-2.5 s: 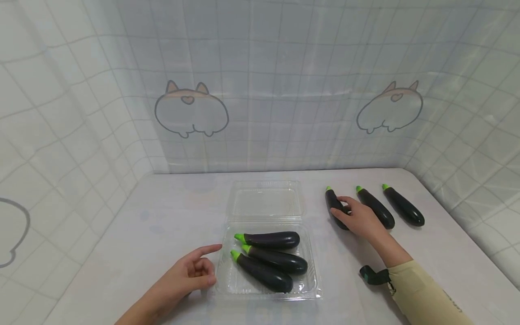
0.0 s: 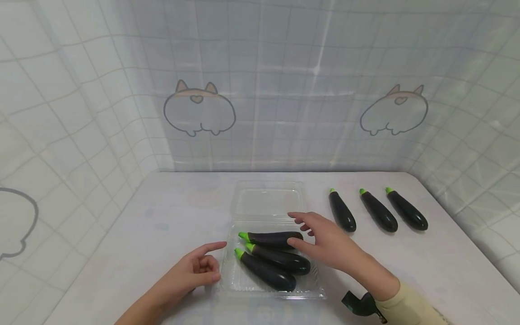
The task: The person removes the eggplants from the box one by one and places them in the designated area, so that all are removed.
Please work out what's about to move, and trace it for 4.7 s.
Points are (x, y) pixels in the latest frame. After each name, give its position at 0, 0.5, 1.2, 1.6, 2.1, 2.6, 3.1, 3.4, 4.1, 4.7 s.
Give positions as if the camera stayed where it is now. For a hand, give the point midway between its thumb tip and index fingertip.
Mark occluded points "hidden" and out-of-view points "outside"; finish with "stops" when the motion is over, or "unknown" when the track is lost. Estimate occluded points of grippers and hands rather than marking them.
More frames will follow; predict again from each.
dark purple eggplant with green stem: (267, 272) (267, 272) (267, 272) (264, 271) (264, 273) (265, 273) (265, 265) (266, 258) (278, 243) (289, 240)
right hand: (281, 231) (266, 247) (254, 264) (249, 275) (250, 279) (251, 279) (254, 269) (258, 261) (269, 248) (280, 243)

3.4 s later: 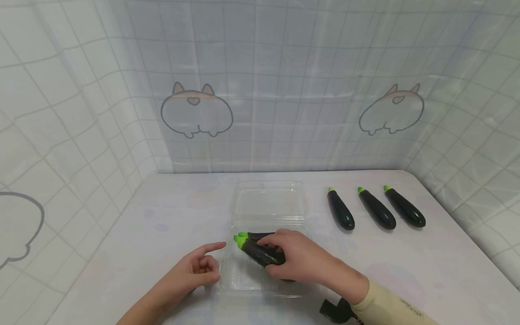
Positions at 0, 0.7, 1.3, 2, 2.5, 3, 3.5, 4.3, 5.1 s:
dark purple eggplant with green stem: (265, 256) (276, 242) (287, 238) (318, 237) (338, 242) (355, 255) (362, 265) (367, 268) (366, 270)
right hand: (256, 260) (267, 247) (278, 242) (306, 236) (325, 240) (339, 249) (345, 258) (350, 262) (348, 263)

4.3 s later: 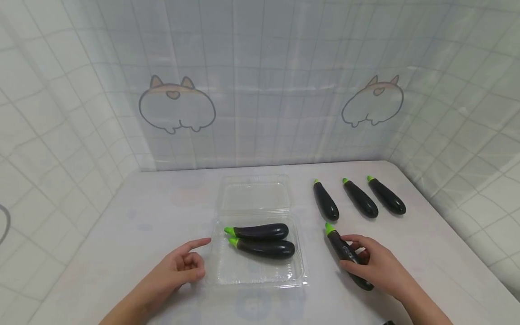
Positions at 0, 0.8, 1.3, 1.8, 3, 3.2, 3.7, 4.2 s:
dark purple eggplant with green stem: (348, 256) (345, 259) (336, 258) stops
right hand: (334, 252) (332, 254) (334, 248) (342, 238) (307, 215) (296, 215) (275, 223) (260, 239)

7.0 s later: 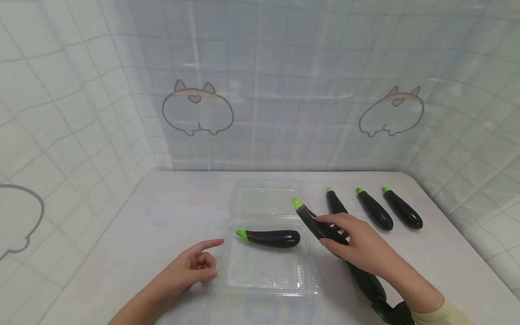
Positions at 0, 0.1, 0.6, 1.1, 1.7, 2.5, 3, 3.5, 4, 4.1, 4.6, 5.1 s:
dark purple eggplant with green stem: (321, 229) (327, 229) (359, 233) (381, 242) (393, 251) (394, 256) (395, 257) (397, 262) stops
right hand: (312, 233) (319, 232) (351, 234) (374, 242) (385, 252) (386, 256) (388, 254) (391, 253) (394, 246) (394, 245) (383, 231) (340, 218)

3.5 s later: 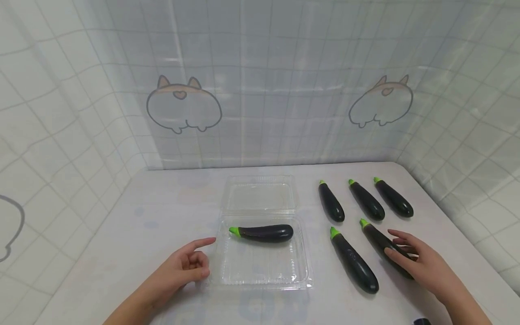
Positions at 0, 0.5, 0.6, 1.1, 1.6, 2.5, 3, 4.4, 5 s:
dark purple eggplant with green stem: (264, 233) (264, 233) (264, 233) (264, 233) (264, 233) (264, 233) (264, 233) (259, 239) (284, 219)
right hand: (383, 243) (386, 237) (386, 235) (375, 223) (332, 212) (269, 226) (256, 237) (253, 244) (278, 225)

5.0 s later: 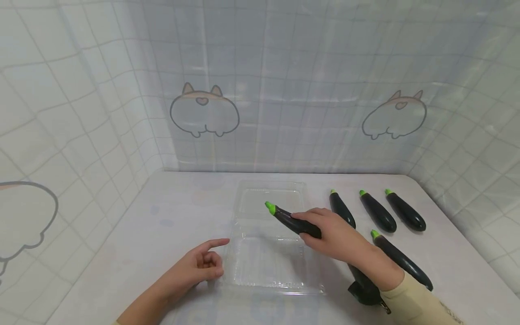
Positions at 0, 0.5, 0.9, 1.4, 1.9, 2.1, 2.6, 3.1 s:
dark purple eggplant with green stem: (297, 224) (333, 216) (366, 217) (397, 227) (426, 239) (429, 243) (429, 252) (429, 254)
right hand: (291, 228) (329, 221) (360, 221) (393, 229) (423, 242) (428, 245) (430, 253) (429, 254)

